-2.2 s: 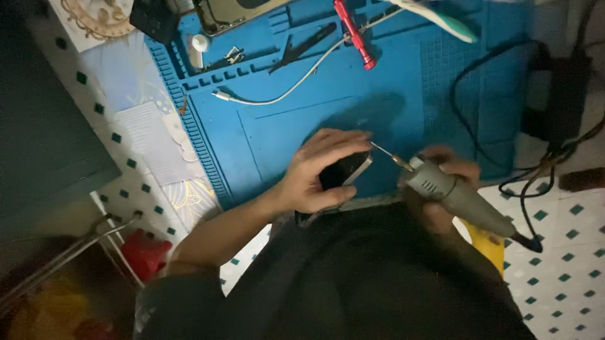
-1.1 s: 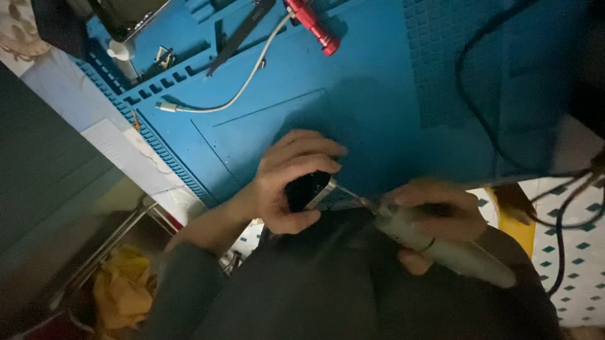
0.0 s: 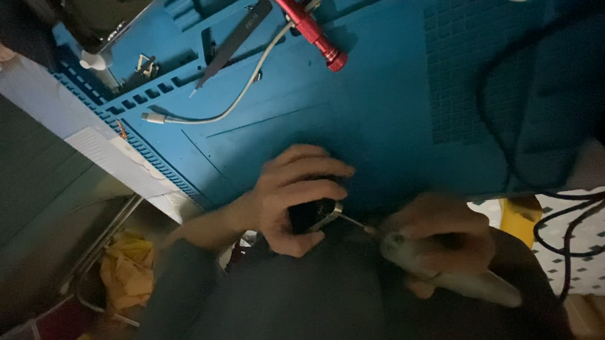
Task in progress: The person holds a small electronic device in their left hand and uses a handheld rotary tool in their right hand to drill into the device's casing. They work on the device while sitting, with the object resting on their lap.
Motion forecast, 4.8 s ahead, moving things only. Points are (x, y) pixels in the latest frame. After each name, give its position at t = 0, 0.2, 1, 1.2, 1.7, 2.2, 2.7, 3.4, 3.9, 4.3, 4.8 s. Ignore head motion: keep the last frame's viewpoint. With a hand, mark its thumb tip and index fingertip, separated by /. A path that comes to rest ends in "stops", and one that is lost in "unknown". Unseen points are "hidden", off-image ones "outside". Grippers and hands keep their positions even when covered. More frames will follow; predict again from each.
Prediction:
black phone with silver metal frame: (314, 213) (314, 213) (313, 211) (312, 212) (306, 223) (309, 224) (308, 222) (309, 216) (308, 215) (305, 214) (306, 223)
gray corded rotary tool: (441, 267) (442, 266) (437, 264) (440, 265) (439, 264) (440, 242) (440, 260) (440, 269) (437, 267) (435, 268) (438, 250)
left hand: (321, 237)/(340, 195) (322, 237)/(341, 195) (321, 236)/(339, 194) (320, 237)/(340, 195) (314, 248)/(332, 203) (318, 250)/(335, 199) (317, 251)/(335, 200) (320, 238)/(336, 193) (317, 241)/(331, 195) (314, 242)/(332, 196) (314, 251)/(331, 201)
right hand: (417, 257)/(409, 228) (408, 271)/(411, 233) (414, 258)/(402, 228) (417, 258)/(408, 224) (426, 252)/(414, 223) (437, 229)/(454, 235) (441, 263)/(411, 228) (412, 269)/(409, 228) (416, 255)/(406, 227) (413, 256)/(406, 223) (417, 232)/(404, 231)

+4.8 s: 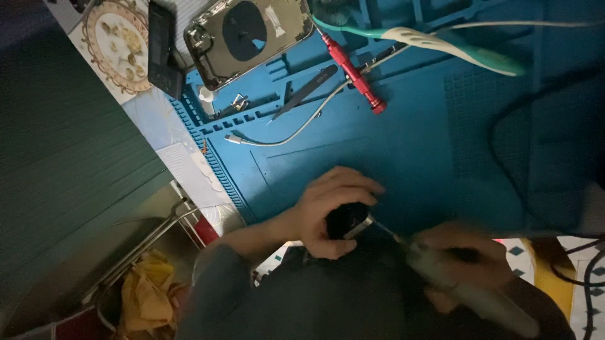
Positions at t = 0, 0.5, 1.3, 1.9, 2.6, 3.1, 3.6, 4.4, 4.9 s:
left hand: (351, 246)/(369, 204) (354, 246)/(372, 204) (352, 246)/(371, 206) (356, 237)/(372, 200) (353, 241)/(369, 201) (352, 239)/(364, 197) (354, 240)/(359, 216) stops
right hand: (443, 266)/(430, 264) (426, 262)/(418, 251) (438, 274)/(432, 260) (375, 274)/(359, 235) (436, 280)/(422, 248) (435, 277)/(428, 242) (429, 284)/(421, 237) (431, 278)/(415, 246) (426, 303)/(430, 269)

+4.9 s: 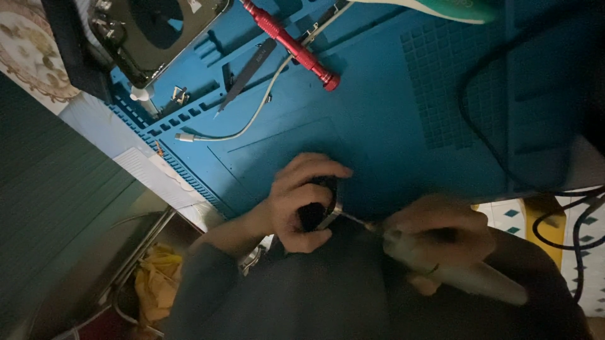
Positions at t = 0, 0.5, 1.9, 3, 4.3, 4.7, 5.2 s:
left hand: (328, 234)/(334, 207) (327, 234)/(333, 206) (329, 232)/(332, 206) (328, 232)/(333, 205) (330, 224)/(336, 199) (333, 220)/(334, 196) (329, 224)/(337, 196)
right hand: (413, 283)/(413, 252) (416, 263)/(408, 227) (417, 259)/(401, 221) (413, 259)/(406, 225) (418, 259)/(397, 221) stops

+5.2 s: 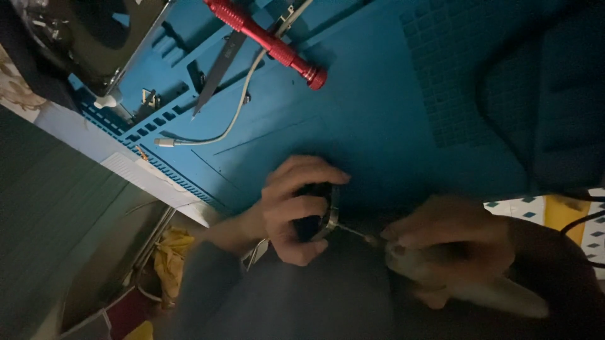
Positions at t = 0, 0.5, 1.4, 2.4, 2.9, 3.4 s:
black phone with silver metal frame: (316, 213) (315, 212) (314, 283) (264, 327) (305, 254) (310, 224)
gray corded rotary tool: (455, 277) (452, 273) (558, 255) outside (485, 298) (442, 286)
left hand: (323, 246)/(330, 213) (325, 243)/(328, 213) (349, 302)/(293, 255) outside/(259, 313) (318, 269)/(313, 225) (314, 259)/(321, 234)
right hand: (422, 276)/(404, 236) (418, 272)/(406, 231) (500, 246)/(547, 202) outside/(408, 322) (459, 265)/(427, 252) (459, 286)/(422, 249)

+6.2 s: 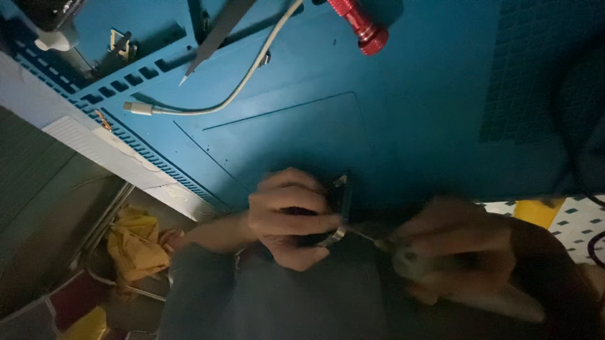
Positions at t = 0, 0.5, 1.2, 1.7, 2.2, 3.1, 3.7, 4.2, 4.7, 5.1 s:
black phone with silver metal frame: (326, 213) (327, 215) (325, 214) (324, 213) (320, 235) (323, 220) (325, 219) (323, 219) (306, 276) (315, 252)
gray corded rotary tool: (457, 282) (458, 285) (454, 284) (453, 283) (451, 288) (460, 291) (465, 296) (460, 290) (439, 218) (444, 270)
left hand: (320, 251)/(334, 225) (323, 250)/(337, 224) (316, 253)/(331, 224) (320, 250)/(333, 226) (320, 272)/(338, 242) (319, 258)/(333, 230) (318, 256)/(334, 231) (317, 258)/(331, 229) (321, 297)/(331, 271) (332, 274)/(339, 246)
right hand: (470, 244)/(470, 250) (450, 317)/(444, 328) (472, 288)/(413, 252) (443, 281)/(413, 238) (507, 335)/(485, 336) (416, 297)/(419, 241) (417, 305)/(419, 247) (422, 299)/(414, 292) (410, 191)/(398, 189) (408, 295)/(400, 275)

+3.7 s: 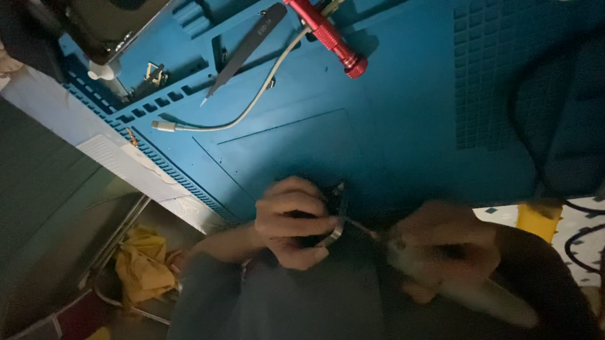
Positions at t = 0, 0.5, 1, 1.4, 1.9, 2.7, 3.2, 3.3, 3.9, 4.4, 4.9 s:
black phone with silver metal frame: (325, 215) (324, 215) (309, 258) (317, 244) (323, 233) (321, 232) (323, 232) (322, 231) (324, 233) stops
gray corded rotary tool: (449, 278) (448, 277) (435, 223) (438, 267) (456, 293) (449, 285) (451, 295) (455, 294) (453, 295) (448, 297) (452, 301)
left hand: (320, 248)/(333, 226) (319, 249)/(331, 224) (322, 277)/(330, 253) (333, 266)/(338, 239) (331, 257)/(341, 231) (324, 254)/(332, 232) (328, 255)/(335, 231) (328, 253)/(336, 230) (330, 256)/(338, 230) stops
right hand: (410, 292)/(406, 234) (414, 287)/(407, 281) (406, 198)/(396, 197) (407, 294)/(398, 272) (423, 265)/(420, 246) (415, 264)/(403, 246) (414, 277)/(407, 258) (419, 271)/(415, 251) (407, 287)/(408, 257) (410, 298)/(403, 265) (409, 284)/(397, 260)

